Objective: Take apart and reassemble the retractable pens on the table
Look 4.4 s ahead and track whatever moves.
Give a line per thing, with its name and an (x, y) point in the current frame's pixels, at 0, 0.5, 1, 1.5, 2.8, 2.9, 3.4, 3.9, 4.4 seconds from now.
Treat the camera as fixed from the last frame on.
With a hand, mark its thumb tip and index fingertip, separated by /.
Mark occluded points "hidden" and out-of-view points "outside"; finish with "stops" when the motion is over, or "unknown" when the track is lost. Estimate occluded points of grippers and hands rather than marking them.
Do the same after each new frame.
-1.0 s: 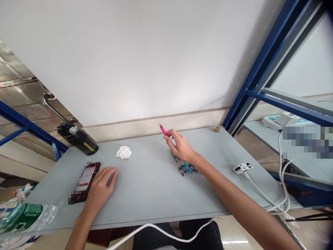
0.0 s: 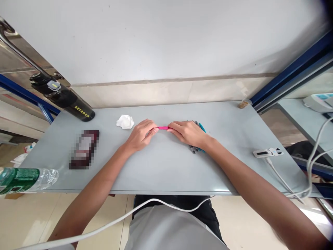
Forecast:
pink retractable pen: (166, 128) (166, 129) (167, 128) (166, 129) (160, 126) (159, 125) (152, 119) stops
left hand: (157, 129)/(155, 134) (157, 127)/(152, 135) (159, 129)/(159, 132) (161, 130)/(159, 130) (150, 117)/(143, 135) (147, 115)/(140, 133) (131, 108)/(127, 129) (130, 108)/(126, 129) (132, 109)/(128, 129)
right hand: (170, 130)/(169, 130) (169, 131)/(167, 130) (168, 132)/(168, 131) (167, 132)/(167, 131) (170, 128)/(169, 129) (171, 127)/(170, 127) (175, 123)/(173, 122) stops

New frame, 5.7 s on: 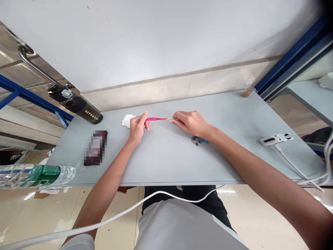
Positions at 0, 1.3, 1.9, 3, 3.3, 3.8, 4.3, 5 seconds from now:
pink retractable pen: (159, 119) (169, 124) (169, 124) (170, 123) (167, 123) (167, 119) (194, 120) (195, 117)
left hand: (147, 112)/(144, 128) (164, 127)/(163, 125) (164, 124)/(162, 121) (163, 123)/(162, 119) (161, 124)/(162, 121) (157, 135)/(155, 129) (95, 160)/(87, 155) (93, 160)/(84, 156)
right hand: (171, 121)/(177, 123) (169, 127)/(172, 128) (169, 126)/(173, 127) (171, 124)/(173, 126) (168, 125)/(171, 128) (179, 102)/(177, 112) (197, 98)/(203, 109) (201, 97)/(205, 107)

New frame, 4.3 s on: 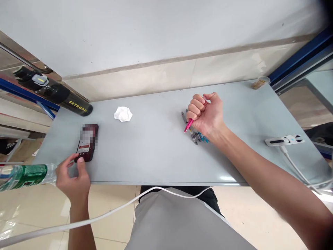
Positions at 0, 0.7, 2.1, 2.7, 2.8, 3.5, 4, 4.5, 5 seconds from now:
pink retractable pen: (195, 116) (197, 113) (162, 135) (159, 133) (159, 134) (147, 133) (146, 139) stops
black retractable pen: (189, 129) (189, 129) (189, 129) (186, 131) (187, 131) (176, 110) (172, 111) (167, 118) (166, 117)
left hand: (85, 158)/(76, 152) (83, 158)/(73, 153) (157, 149)/(157, 142) (154, 141)/(160, 133) (155, 141)/(161, 133) (147, 137)/(147, 130) (165, 108)/(166, 107) (161, 115)/(152, 123) (160, 118)/(150, 125)
right hand: (201, 90)/(207, 103) (206, 88)/(210, 100) (186, 122)/(189, 122) (187, 124)/(189, 125) (187, 124)/(189, 124) (175, 111)/(174, 110) (170, 115)/(171, 118) (166, 122)/(170, 120) (168, 120)/(172, 120)

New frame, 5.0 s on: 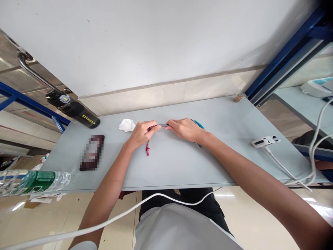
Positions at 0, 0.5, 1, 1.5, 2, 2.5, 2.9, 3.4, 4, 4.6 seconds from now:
black retractable pen: (165, 126) (166, 125) (163, 125) (164, 125) (161, 123) (157, 115) (157, 117) (158, 121) (164, 123) (165, 123)
left hand: (160, 126)/(152, 133) (161, 126)/(160, 126) (158, 119)/(153, 132) (159, 119)/(153, 132) (153, 114)/(148, 134) (137, 108)/(133, 128) (140, 109)/(134, 128) (147, 111)/(141, 130) (163, 124)/(161, 124) (163, 124)/(162, 120)
right hand: (167, 128)/(170, 129) (167, 128)/(170, 128) (167, 127)/(168, 128) (167, 127)/(169, 127) (169, 125)/(170, 124) (174, 119)/(173, 119) (173, 121)/(172, 121) (171, 123)/(170, 123) (168, 126)/(169, 125) (169, 126)/(170, 125)

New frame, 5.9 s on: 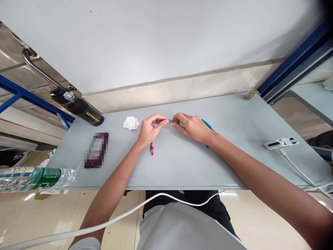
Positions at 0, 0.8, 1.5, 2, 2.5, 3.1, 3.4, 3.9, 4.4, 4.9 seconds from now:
black retractable pen: (170, 121) (170, 121) (168, 121) (194, 112) (200, 116) (167, 136) (159, 141) stops
black retractable pen: hidden hidden (196, 137) (196, 137) (196, 137) (196, 137) (196, 137) (191, 132) (186, 127) (184, 112)
left hand: (169, 121)/(168, 121) (169, 122)/(170, 120) (167, 122)/(170, 119) (173, 126)/(172, 121) (167, 120)/(169, 120) (154, 110)/(154, 114) (157, 115)/(155, 117) (161, 129)/(158, 123) (158, 126)/(157, 123) (165, 131)/(159, 129)
right hand: (174, 124)/(175, 123) (175, 123)/(174, 124) (177, 117)/(176, 121) (195, 92)/(197, 102) (209, 90)/(211, 106) (171, 141)/(156, 145) (170, 143)/(153, 146) (186, 127)/(188, 126) (188, 127)/(193, 127) (183, 113)/(189, 111)

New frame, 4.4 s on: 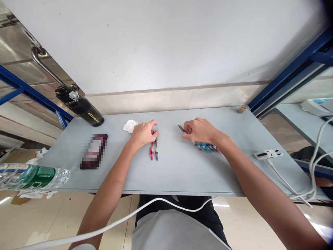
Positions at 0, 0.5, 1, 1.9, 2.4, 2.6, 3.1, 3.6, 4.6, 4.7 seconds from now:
black retractable pen: (187, 133) (187, 120) (183, 122) (178, 123) (178, 132) (179, 131) (177, 130) (175, 131) (171, 122) (171, 123)
left hand: (158, 131)/(157, 128) (165, 136)/(159, 134) (155, 136)/(156, 134) (164, 133)/(163, 126) (166, 130)/(158, 138) (168, 130)/(161, 137) (169, 132)/(165, 133) (167, 130)/(164, 133) (151, 112)/(139, 128) (151, 112)/(140, 128)
right hand: (186, 134)/(191, 134) (184, 120)/(189, 119) (180, 123)/(184, 122) (177, 126)/(176, 126) (172, 134)/(176, 134) (172, 134)/(174, 132) (172, 133)/(174, 132) (173, 134)/(173, 133) (179, 125)/(178, 126) (179, 125)/(178, 127)

